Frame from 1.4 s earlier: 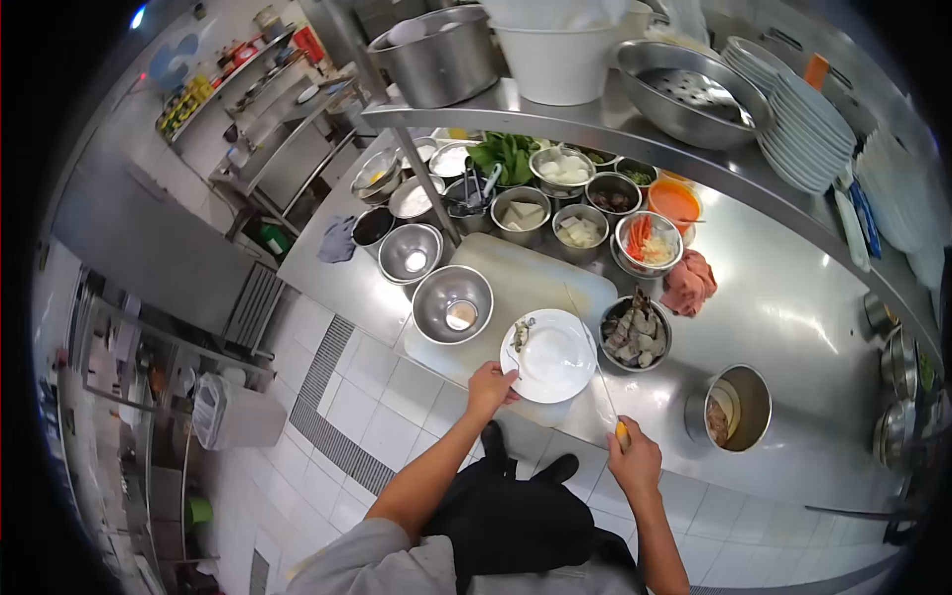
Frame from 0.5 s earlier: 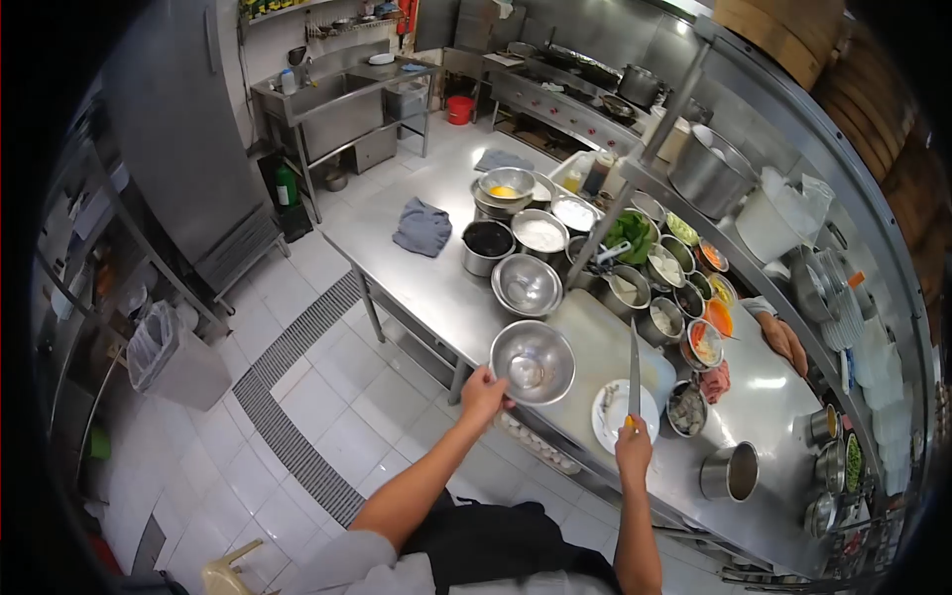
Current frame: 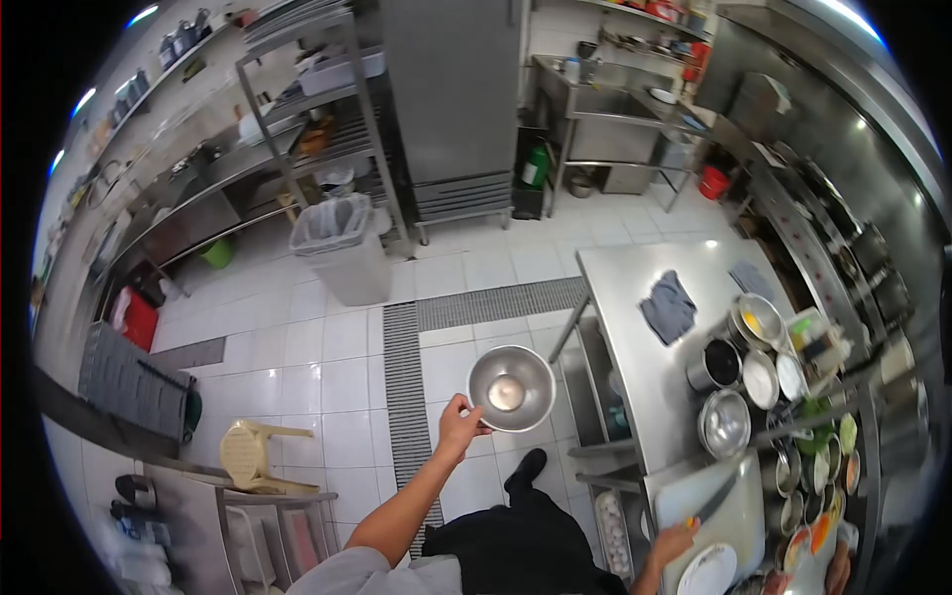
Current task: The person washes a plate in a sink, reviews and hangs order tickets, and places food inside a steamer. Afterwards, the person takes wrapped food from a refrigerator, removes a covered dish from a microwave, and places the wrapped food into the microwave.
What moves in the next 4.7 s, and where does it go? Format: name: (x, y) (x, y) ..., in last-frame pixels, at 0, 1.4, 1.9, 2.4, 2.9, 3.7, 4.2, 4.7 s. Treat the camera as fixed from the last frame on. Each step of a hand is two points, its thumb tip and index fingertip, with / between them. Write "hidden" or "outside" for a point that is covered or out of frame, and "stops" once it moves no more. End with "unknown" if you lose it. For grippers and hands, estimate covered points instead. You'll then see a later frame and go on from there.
yellow-handled knife: (711, 504) (706, 492) (706, 492) (728, 497) (694, 505) (647, 419) (695, 522) (724, 514)
steel mixing bowl: (510, 388) (405, 192) (609, 246) (651, 269) (651, 269) (651, 269) (651, 269) (659, 298)
gray cloth: (668, 308) (668, 308) (668, 308) (668, 308) (666, 327) (683, 332) (665, 333) (665, 333)
left hand: (482, 408)/(473, 411) (394, 209)/(398, 208) (584, 237)/(587, 226) (644, 330)/(650, 317) (662, 340)/(676, 327) (696, 329)/(694, 312) (621, 267)/(605, 281) (632, 293)/(628, 282)
right hand: (676, 528)/(698, 520) (540, 314)/(552, 304) (585, 404)/(604, 400) (671, 529)/(693, 534) (633, 522)/(635, 531) (601, 477)/(625, 478) (636, 542)/(649, 551) (694, 541)/(716, 538)

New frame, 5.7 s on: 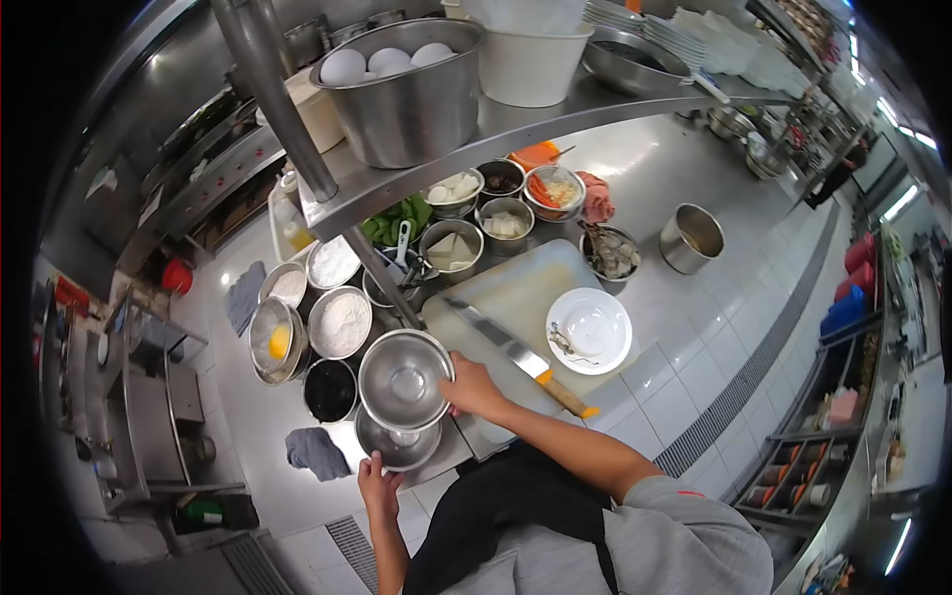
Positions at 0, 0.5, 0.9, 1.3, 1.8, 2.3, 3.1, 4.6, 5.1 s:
white plate: (589, 330) (589, 330) (589, 330) (589, 330) (589, 330) (588, 331) (522, 409) outside outside
left hand: (374, 455)/(378, 459) (381, 429)/(393, 422) unknown
right hand: (445, 379)/(445, 364) (538, 391)/(547, 378) unknown

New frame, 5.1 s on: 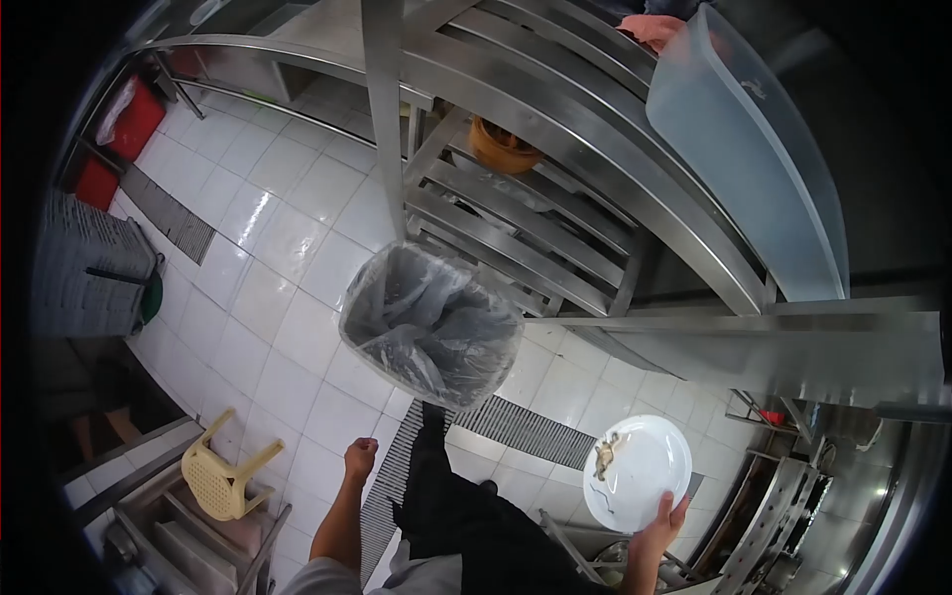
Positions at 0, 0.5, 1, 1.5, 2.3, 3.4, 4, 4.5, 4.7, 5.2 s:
white plate: (637, 473) (575, 416) (539, 387) (526, 377) (541, 379) (754, 478) (814, 402) (813, 361) (800, 353) (798, 337)
left hand: (375, 444)/(373, 444) (359, 446)/(358, 446) (518, 434)/(521, 410) (472, 360)/(472, 338) (436, 360)/(428, 335) (755, 447)/(762, 437) (823, 389)/(820, 386) (819, 358)/(815, 353) (805, 349)/(799, 345) (795, 331)/(789, 328)
right hand: (669, 495)/(679, 483) (612, 440)/(624, 426) (571, 408)/(597, 386) (560, 395)/(584, 374) (570, 396)/(596, 378) (755, 499)/(756, 500) (822, 421)/(820, 417) (809, 323)/(800, 318) (817, 322)/(811, 316) (813, 342)/(816, 333)

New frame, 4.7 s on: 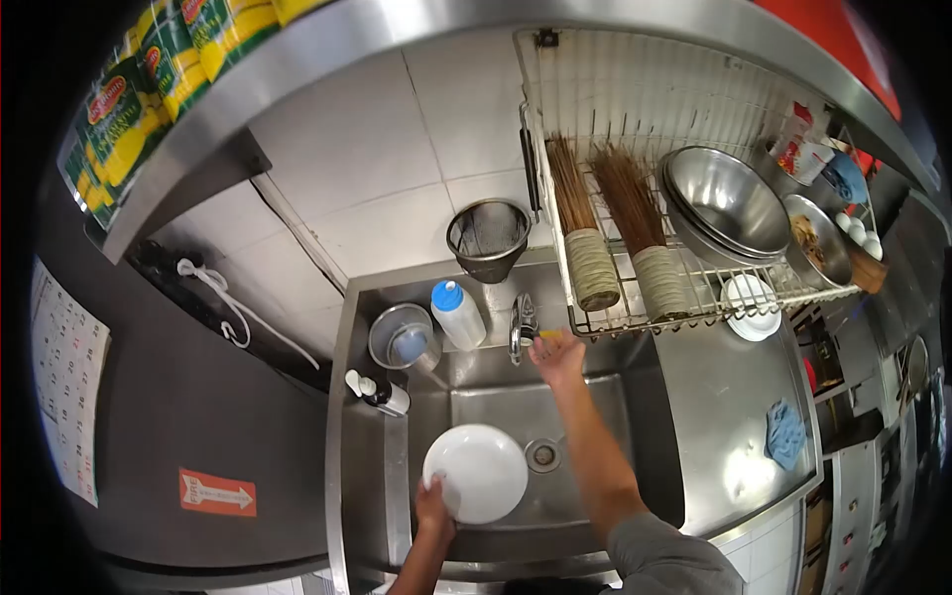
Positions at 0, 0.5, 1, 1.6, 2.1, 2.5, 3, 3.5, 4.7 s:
white plate: (474, 473) (534, 407) (535, 404) (512, 380) (441, 499) outside hidden hidden hidden
left hand: (435, 477)/(435, 470) (503, 409)/(499, 408) (508, 390)/(502, 376) (492, 384)/(484, 379) (454, 472)/(457, 456) unknown
right hand: (566, 332)/(552, 331) (555, 395)/(557, 368) (526, 375)/(519, 371) (531, 352)/(521, 341) (531, 434)/(520, 404) unknown

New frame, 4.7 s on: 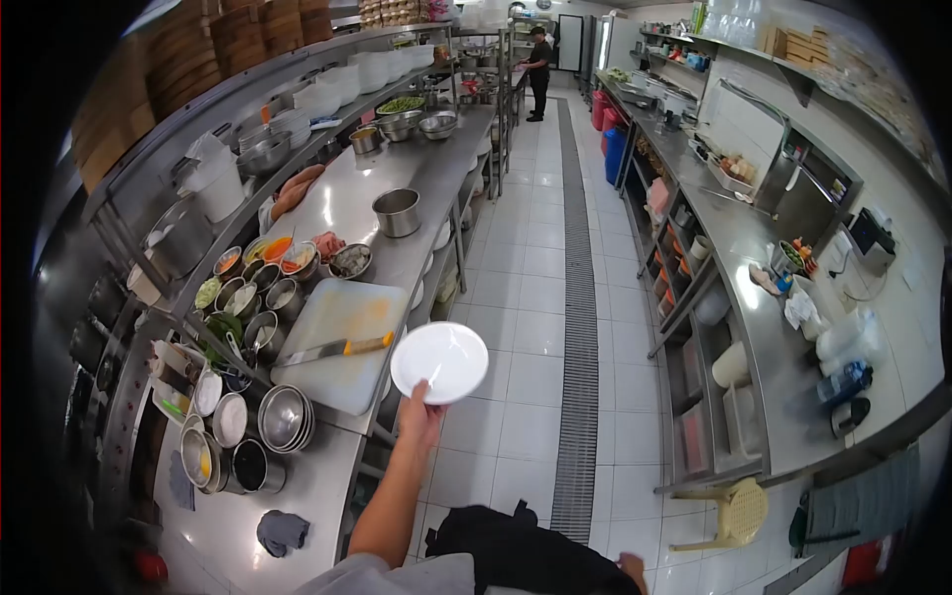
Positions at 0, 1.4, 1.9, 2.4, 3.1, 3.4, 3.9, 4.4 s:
white plate: (439, 363) hidden hidden hidden (411, 242) stops
paper order ticket: hidden (862, 188) (863, 198) (863, 205) (709, 182) (693, 190) (683, 185) (703, 177)
paper order ticket: hidden hidden hidden hidden (680, 177) (664, 177) (655, 172) (669, 172)
paper order ticket: hidden hidden hidden hidden (697, 186) (681, 188) (674, 180) (685, 189)
left hand: (423, 380)/(426, 373) (558, 275)/(554, 275) unknown
right hand: (619, 555)/(614, 558) (784, 252)/(789, 248) unknown

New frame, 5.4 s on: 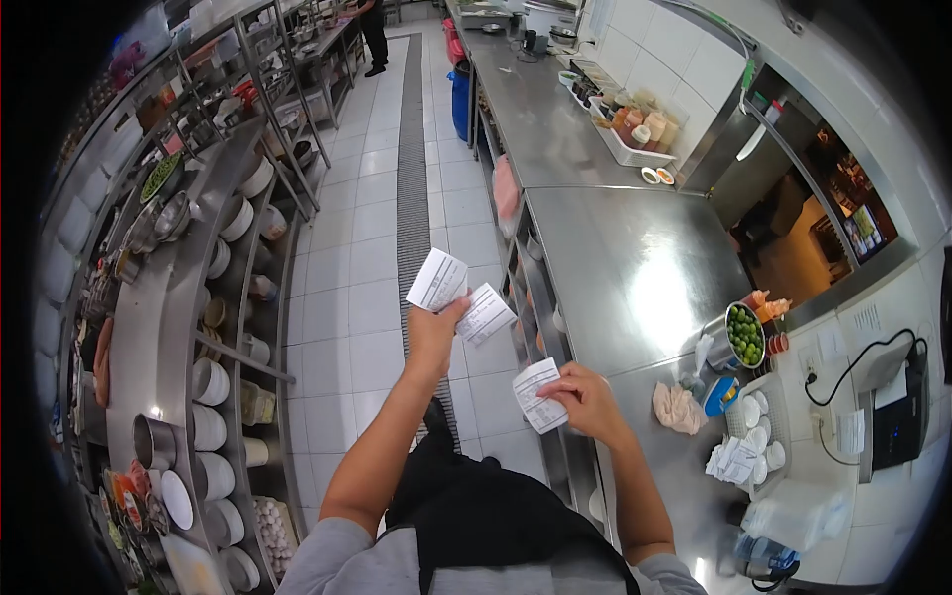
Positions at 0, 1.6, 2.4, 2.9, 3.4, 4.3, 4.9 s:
paper order ticket: (541, 396) (482, 70) hidden hidden (699, 29) hidden hidden
paper order ticket: (437, 281) (312, 213) hidden hidden hidden (417, 32) (397, 23)
paper order ticket: (485, 315) hidden hidden hidden hidden (411, 44) (353, 84)
left hand: (466, 301)/(460, 285) (316, 209)/(317, 213) unknown
right hand: (556, 394)/(545, 391) (493, 73)/(489, 69) unknown

